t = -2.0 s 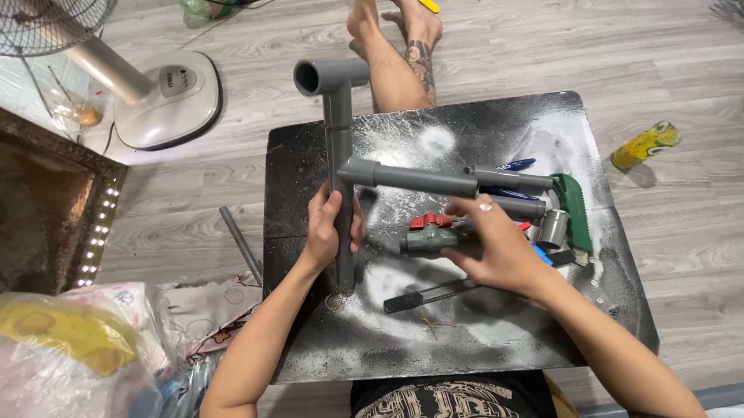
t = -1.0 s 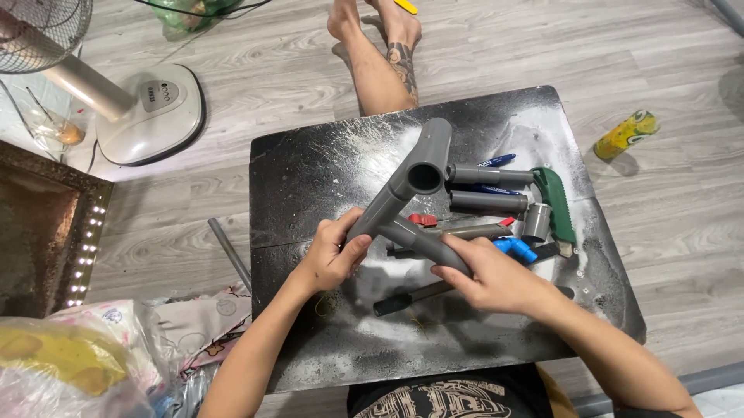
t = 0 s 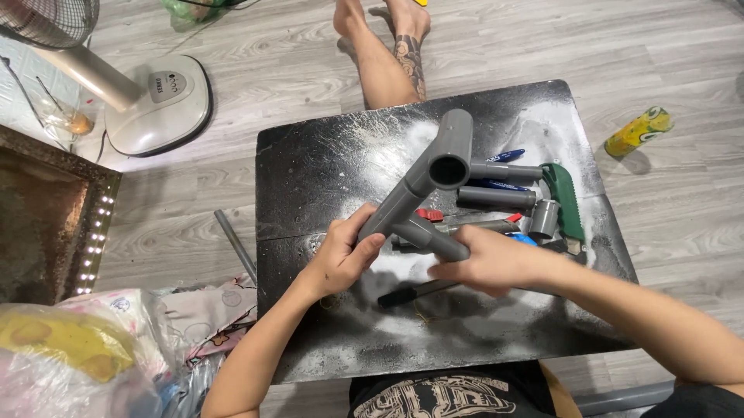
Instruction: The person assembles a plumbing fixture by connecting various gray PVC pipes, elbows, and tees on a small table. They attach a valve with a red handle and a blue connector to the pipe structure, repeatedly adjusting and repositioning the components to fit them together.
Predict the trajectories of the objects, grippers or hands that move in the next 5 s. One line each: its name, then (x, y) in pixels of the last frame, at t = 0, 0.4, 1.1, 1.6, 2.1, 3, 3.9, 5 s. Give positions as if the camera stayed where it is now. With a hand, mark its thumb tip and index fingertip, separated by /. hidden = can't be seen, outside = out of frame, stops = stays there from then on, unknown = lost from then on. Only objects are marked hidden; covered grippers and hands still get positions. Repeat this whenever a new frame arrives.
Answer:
gray PVC pipe frame with two tees: (393, 210) (375, 185) (368, 193) (375, 194) (371, 196) (375, 197) (373, 199) (333, 170)
straight gray PVC pipe with lettering: (458, 252) (451, 201) (532, 134) (439, 99) (415, 103) (421, 102) (414, 123) (277, 61)
left hand: (386, 233)/(395, 234) (368, 207)/(386, 210) (349, 218)/(371, 193) (353, 223)/(372, 184) (352, 224)/(372, 174) (352, 229)/(374, 177) (352, 228)/(374, 178) (340, 198)/(330, 155)
right hand: (434, 273)/(467, 284) (454, 186)/(465, 195) (503, 149)/(517, 111) (419, 120)/(435, 83) (403, 126)/(416, 98) (331, 24)/(374, 7) (335, 95)/(337, 41) (456, 215)/(449, 203)

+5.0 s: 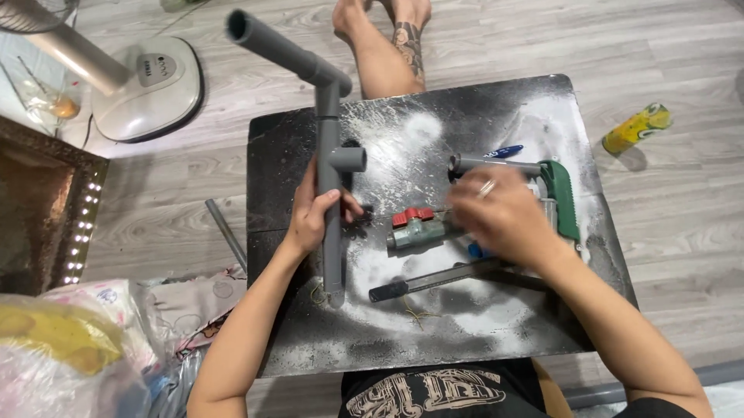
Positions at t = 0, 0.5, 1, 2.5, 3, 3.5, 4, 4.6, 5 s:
gray PVC pipe frame with two tees: (329, 159) (319, 153) (342, 205) (346, 211) (348, 216) (351, 221) (354, 221) (357, 220) (345, 201)
straight gray PVC pipe with lettering: (270, 44) (241, 47) (246, 115) (267, 145) (273, 162) (288, 163) (302, 157) (314, 150) (295, 113)
stepped gray PVC reducer pipe: (495, 166) (492, 170) (458, 209) (478, 218) (478, 220) (474, 224) (471, 224) (467, 224) (440, 211)
left hand: (336, 189)/(326, 144) (328, 188)/(317, 142) (358, 217)/(357, 181) (388, 233)/(368, 198) (389, 235)/(370, 200) (394, 239)/(375, 203) (402, 240)/(373, 208) (400, 236)/(373, 209) (381, 210)/(363, 191)
right hand: (454, 208)/(447, 195) (493, 173)/(489, 155) (465, 223)/(459, 200) (454, 241)/(455, 221) (452, 244)/(460, 224) (454, 245)/(461, 229) (454, 243)/(459, 226) (452, 243)/(456, 224) (457, 226)/(455, 192)

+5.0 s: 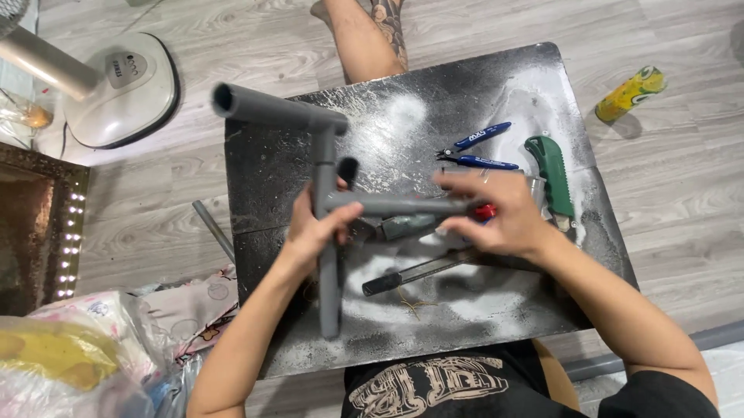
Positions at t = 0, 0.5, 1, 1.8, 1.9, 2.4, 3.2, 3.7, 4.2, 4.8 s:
gray PVC pipe frame with two tees: (325, 197) (295, 168) (272, 173) (301, 182) (305, 181) (303, 180) (289, 174) (321, 185) (347, 194) (327, 205)
straight gray PVC pipe with lettering: (263, 109) (220, 72) (152, 96) (225, 95) (241, 91) (243, 88) (194, 90) (207, 130) (243, 141) (247, 134)
stepped gray PVC reducer pipe: (413, 206) (372, 165) (360, 167) (384, 174) (387, 176) (381, 175) (355, 132) (346, 119) (366, 126) (380, 156)
gray valve with red handle and pipe stub: (407, 224) (398, 222) (462, 146) (465, 155) (463, 160) (455, 160) (418, 82) (368, 53) (379, 68) (424, 105)
short wide gray PVC pipe: (481, 178) (481, 178) (481, 178) (481, 178) (481, 178) (472, 179) (460, 179) (450, 169) (448, 207) (432, 276)
left hand: (363, 203)/(345, 185) (321, 166)/(314, 149) (307, 180)/(290, 145) (326, 189)/(317, 160) (327, 187)/(322, 162) (328, 181)/(317, 168) (279, 161)/(295, 158) (314, 174)/(311, 163) (344, 191)/(330, 180) (329, 204)/(317, 169)
right hand: (440, 215)/(436, 179) (430, 216)/(423, 205) (499, 159)/(487, 139) (501, 157)/(485, 141) (499, 160)/(482, 145) (481, 156)/(473, 150) (467, 163)/(477, 158) (455, 178)/(453, 152) (440, 237)/(450, 202) (434, 284)/(428, 261)

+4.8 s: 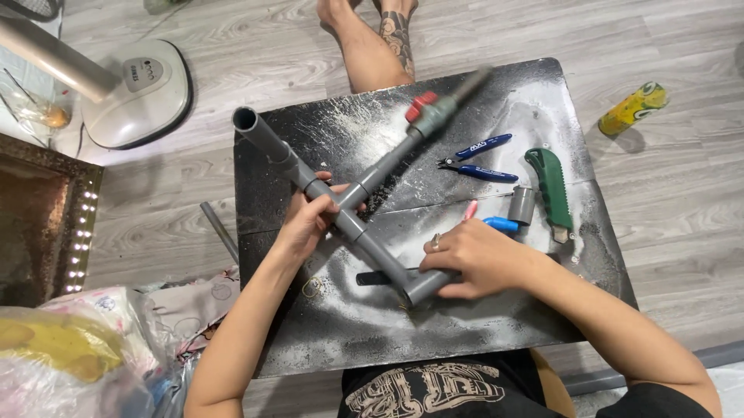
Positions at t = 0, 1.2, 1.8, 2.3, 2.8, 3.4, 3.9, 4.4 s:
gray PVC pipe frame with two tees: (335, 209) (325, 214) (309, 217) (315, 214) (314, 214) (310, 217) (308, 217) (317, 215)
straight gray PVC pipe with lettering: (262, 137) (276, 130) (259, 124) (267, 130) (267, 128) (264, 129) (259, 127) (270, 127)
stepped gray PVC reducer pipe: (388, 164) (380, 188) (368, 190) (372, 188) (369, 188) (375, 187) (368, 188) (377, 188)
gray valve with red handle and pipe stub: (432, 116) (458, 147) (432, 149) (436, 144) (433, 144) (420, 156) (451, 143) (445, 146)
short wide gray PVC pipe: (436, 280) (415, 172) (199, 67) (183, 74) (192, 69) (232, 64) (204, 73) (202, 75)
left hand: (336, 208)/(327, 174) (322, 151)/(310, 122) (222, 112)/(274, 101) (225, 115)/(270, 99) (234, 111)/(273, 108) (212, 122)/(256, 82) (216, 113)/(264, 86) (236, 113)/(263, 77)
right hand: (437, 290)/(431, 268) (401, 199)/(408, 150) (217, 98)/(197, 39) (213, 105)/(178, 45) (215, 98)/(200, 52) (247, 65)/(252, 40) (223, 94)/(219, 42) (224, 102)/(209, 62)

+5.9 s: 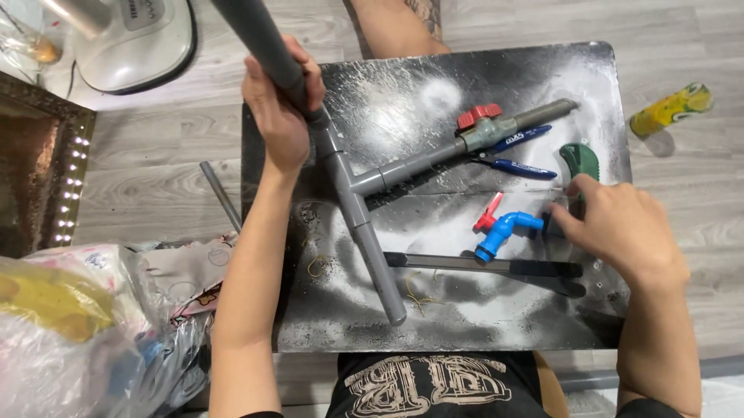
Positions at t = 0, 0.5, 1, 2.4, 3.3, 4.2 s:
gray PVC pipe frame with two tees: (348, 189) (330, 210) (333, 200) (350, 187) (336, 199) (345, 189)
straight gray PVC pipe with lettering: (296, 91) (291, 108) (276, 77) (302, 78) hidden (307, 100)
stepped gray PVC reducer pipe: (423, 161) (401, 186) (405, 175) (426, 161) (412, 176) (434, 165)
gray valve with red handle and pipe stub: (487, 131) (462, 160) (456, 152) (488, 130) (476, 144) (485, 140)
short wide gray PVC pipe: (256, 33) (277, 41) (267, 34) (265, 35) hidden (258, 29)
small gray PVC coupling: (559, 228) (530, 120) outside outside outside (397, 185)
blue tap with red lever: (505, 228) (505, 228) (505, 228) (505, 228) outside (507, 159)
left hand: (253, 65)/(309, 57) (277, 76)/(303, 25) (283, 69)/(308, 52) (276, 67)/(302, 48) outside (413, 194)/(418, 157)
right hand: (555, 207)/(584, 205) (522, 126)/(536, 100) outside (511, 233)/(491, 195) outside (521, 164)/(529, 129)

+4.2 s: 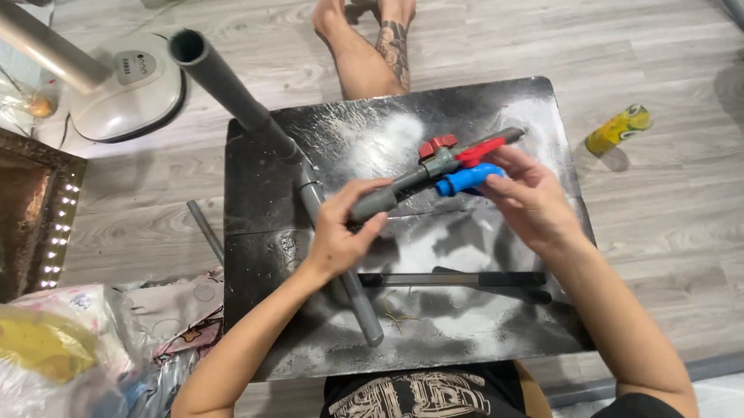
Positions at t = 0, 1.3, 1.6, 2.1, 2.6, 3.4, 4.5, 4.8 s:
small gray PVC coupling: (372, 206) (380, 229) (383, 233) (383, 224) (386, 228) stops
blue tap with red lever: (471, 175) (436, 229) (439, 227) (437, 223) (439, 222) (442, 220) (444, 226) (445, 226)
left hand: (388, 213)/(389, 179) (405, 239)/(403, 215) (406, 242)/(405, 220) (402, 230)/(404, 208) (388, 228)/(390, 197) (401, 230)/(398, 197) (399, 228)/(403, 208) (403, 233)/(409, 210)
right hand: (485, 180)/(490, 147) (440, 242)/(451, 216) (443, 243)/(454, 196) (439, 236)/(442, 197) (440, 236)/(444, 199) (447, 233)/(451, 201) (456, 234)/(459, 215) (454, 234)/(455, 214)

